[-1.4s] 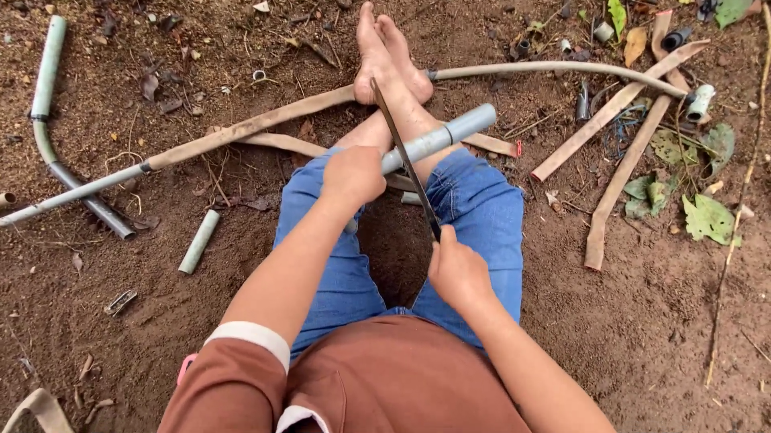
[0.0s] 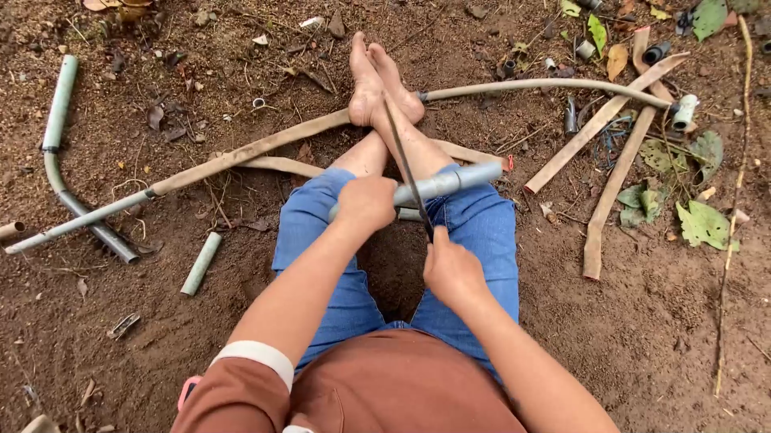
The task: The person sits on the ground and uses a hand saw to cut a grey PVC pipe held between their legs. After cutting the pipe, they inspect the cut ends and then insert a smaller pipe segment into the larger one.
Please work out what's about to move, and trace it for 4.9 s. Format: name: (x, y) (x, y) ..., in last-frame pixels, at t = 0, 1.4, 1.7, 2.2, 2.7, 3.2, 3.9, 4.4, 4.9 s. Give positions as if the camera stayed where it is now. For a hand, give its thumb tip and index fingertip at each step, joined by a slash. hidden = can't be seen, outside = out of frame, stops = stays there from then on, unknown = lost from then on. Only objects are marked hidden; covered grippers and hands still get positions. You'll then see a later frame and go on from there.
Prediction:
bent grey PVC pipe: (428, 188) (439, 179) (444, 178) (450, 175) (448, 173) (445, 175) (430, 146) (429, 175) (433, 183)
hand saw with black handle: (411, 178) (415, 158) (423, 163) (428, 152) (423, 148) (419, 148) (422, 165) (413, 176) (413, 174)
left hand: (381, 204)/(382, 201) (391, 196)/(392, 192) (393, 193)/(396, 189) (401, 190)/(403, 186) (398, 189)/(397, 184) (395, 192)/(395, 188) (384, 172)/(382, 168) (381, 196)/(383, 188) (385, 203)/(385, 193)
right hand: (437, 247)/(441, 239) (439, 219)/(444, 208) (448, 228)/(453, 215) (444, 214)/(453, 211) (443, 215)/(450, 213) (437, 212)/(444, 209) (442, 234)/(453, 222) (442, 245)/(447, 237) (442, 242)/(446, 237)

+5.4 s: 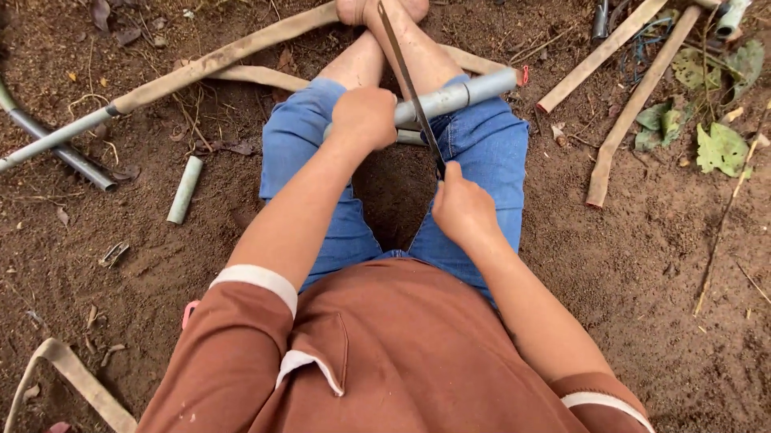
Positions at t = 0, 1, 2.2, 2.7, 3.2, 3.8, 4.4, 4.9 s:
bent grey PVC pipe: (435, 105) (439, 101) (441, 98) (447, 97) (451, 100) (451, 97) (448, 96) (452, 128)
hand saw with black handle: (414, 99) (418, 100) (413, 73) (421, 73) (422, 78) (426, 82) (423, 61) (431, 92)
left hand: (383, 130)/(380, 118) (379, 117)/(380, 118) (384, 120)/(385, 116) (392, 117)/(391, 113) (394, 120)/(392, 115) (392, 117)/(393, 114) (393, 116)/(391, 110) (399, 140)/(399, 139)
right hand: (448, 184)/(452, 175) (443, 179)/(448, 167) (436, 146)/(442, 142) (443, 150)/(451, 145) (444, 154)/(451, 149) (445, 161)/(452, 157) (443, 144)/(452, 137) (443, 166)/(452, 159)

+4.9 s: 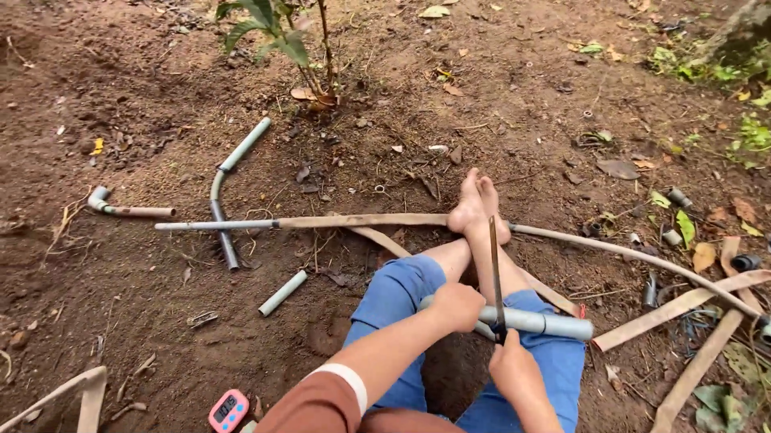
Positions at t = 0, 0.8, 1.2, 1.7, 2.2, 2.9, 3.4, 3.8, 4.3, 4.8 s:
bent grey PVC pipe: (512, 319) (509, 307) (509, 310) (492, 284) (497, 297) (503, 300) (497, 300) (497, 300) (498, 298) (509, 333)
hand saw with black handle: (498, 287) (493, 290) (495, 294) (538, 300) (621, 310) (497, 298) (471, 298) (482, 312) (486, 319) (495, 294)
left hand: (466, 314)/(465, 314) (462, 312)/(459, 304) (480, 321)/(470, 304) (471, 303)/(451, 290) (459, 313)/(454, 300) (455, 309)/(454, 300) (457, 315)/(450, 302) (458, 315)/(455, 300) (457, 313)/(454, 300) (463, 329)/(461, 321)
right hand: (498, 349)/(507, 347) (499, 363)/(497, 357) (493, 365)/(496, 359) (520, 376)/(507, 377) (572, 393)/(541, 372) (503, 377)/(489, 392) (481, 378)/(474, 377) (506, 376)/(485, 379) (506, 394)/(485, 399) (503, 354)/(482, 363)

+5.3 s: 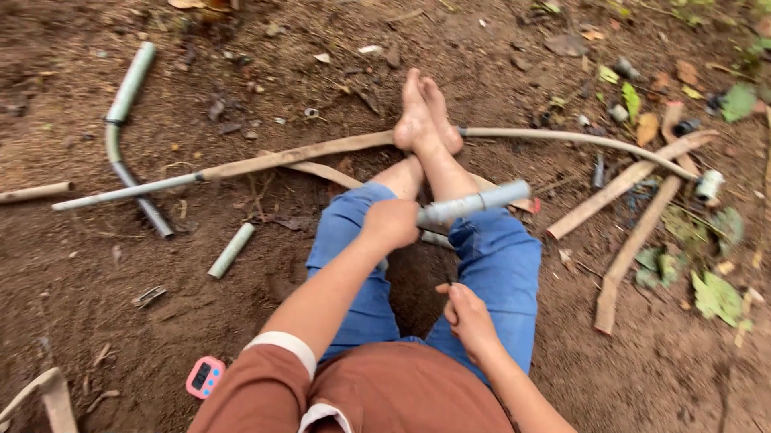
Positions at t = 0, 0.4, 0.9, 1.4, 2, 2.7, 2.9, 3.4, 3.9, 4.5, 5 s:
bent grey PVC pipe: (451, 209) (458, 203) (454, 197) (448, 202) (447, 200) (467, 216) (472, 224) (467, 221) (459, 221) (460, 219) (464, 215)
hand saw with black handle: (441, 250) (446, 215) (454, 241) (445, 241) (448, 241) (460, 236) (459, 213) (454, 221) (455, 235) (455, 228) (457, 244)
left hand: (407, 229)/(405, 226) (424, 222)/(413, 214) (425, 218)/(415, 210) (422, 220)/(409, 214) (418, 219)/(408, 217) (427, 228)/(421, 221) (428, 234)/(425, 229) (426, 234)/(419, 228) (426, 234)/(416, 227) (426, 232)/(418, 223) (427, 229)/(419, 221)
right hand: (456, 288)/(438, 290) (465, 274)/(448, 277) (472, 288)/(453, 282) (461, 295)/(443, 294) (474, 307)/(454, 312) (481, 301)/(464, 320) (471, 263)/(455, 281) (468, 277)/(455, 295) (468, 290)/(456, 307) (464, 279)/(454, 298) (471, 301)/(460, 320)

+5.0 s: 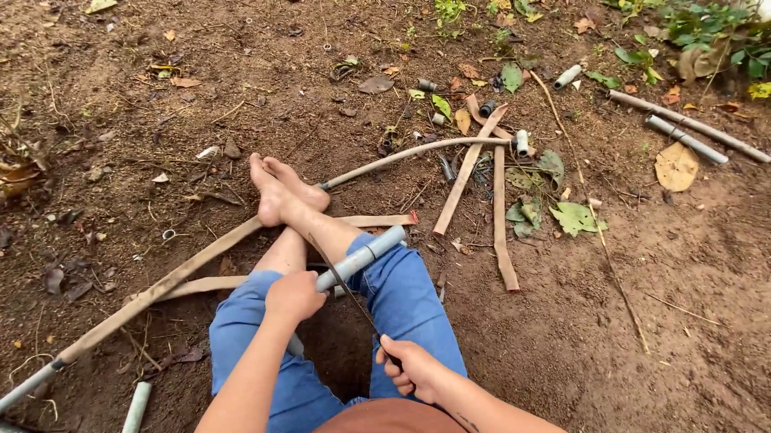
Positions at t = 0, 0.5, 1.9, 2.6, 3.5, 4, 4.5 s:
bent grey PVC pipe: (346, 267) (343, 267) (345, 273) (342, 272) (359, 280) (370, 294) (344, 277)
hand saw with black handle: (351, 295) (342, 286) (328, 276) (330, 279) (341, 286) (349, 291) (342, 299)
left hand: (320, 296)/(311, 292) (316, 297)/(308, 293) (330, 301)/(311, 301) (325, 295)/(308, 302) (328, 314)/(320, 304) (334, 321)/(329, 315) (315, 312)/(307, 305)
right hand: (387, 337)/(385, 360) (378, 326)/(374, 350) (380, 333)/(373, 303) (376, 333)/(369, 327) (378, 331)/(368, 341) (384, 340)/(382, 355) (388, 350)/(386, 366)

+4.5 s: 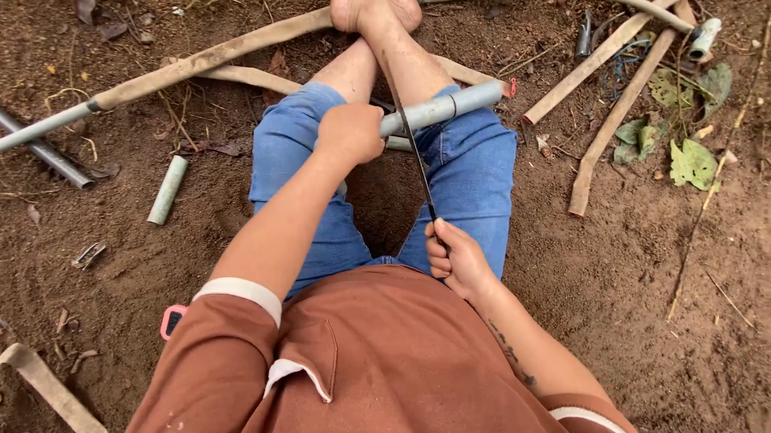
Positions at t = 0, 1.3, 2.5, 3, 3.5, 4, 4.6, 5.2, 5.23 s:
bent grey PVC pipe: (422, 115) (435, 111) (418, 79) (439, 111) (417, 81) (413, 79) (456, 125) (464, 135) (463, 135)
hand saw with black handle: (412, 142) (415, 100) (414, 120) (416, 93) (410, 118) (411, 113) (435, 89) (440, 82) (440, 82)
left hand: (375, 143)/(368, 130) (381, 126)/(380, 123) (371, 118)/(366, 116) (380, 132)/(378, 126) (368, 112)/(368, 113) (374, 115)/(368, 108) (399, 136)/(397, 134) stops
right hand: (439, 218)/(430, 232) (439, 170)/(430, 186) (437, 170)/(427, 186) (442, 151)/(429, 169) (438, 183)/(427, 200) (440, 178)/(428, 193) (449, 148)/(425, 165) (453, 148)/(431, 167) (453, 152)/(430, 171)

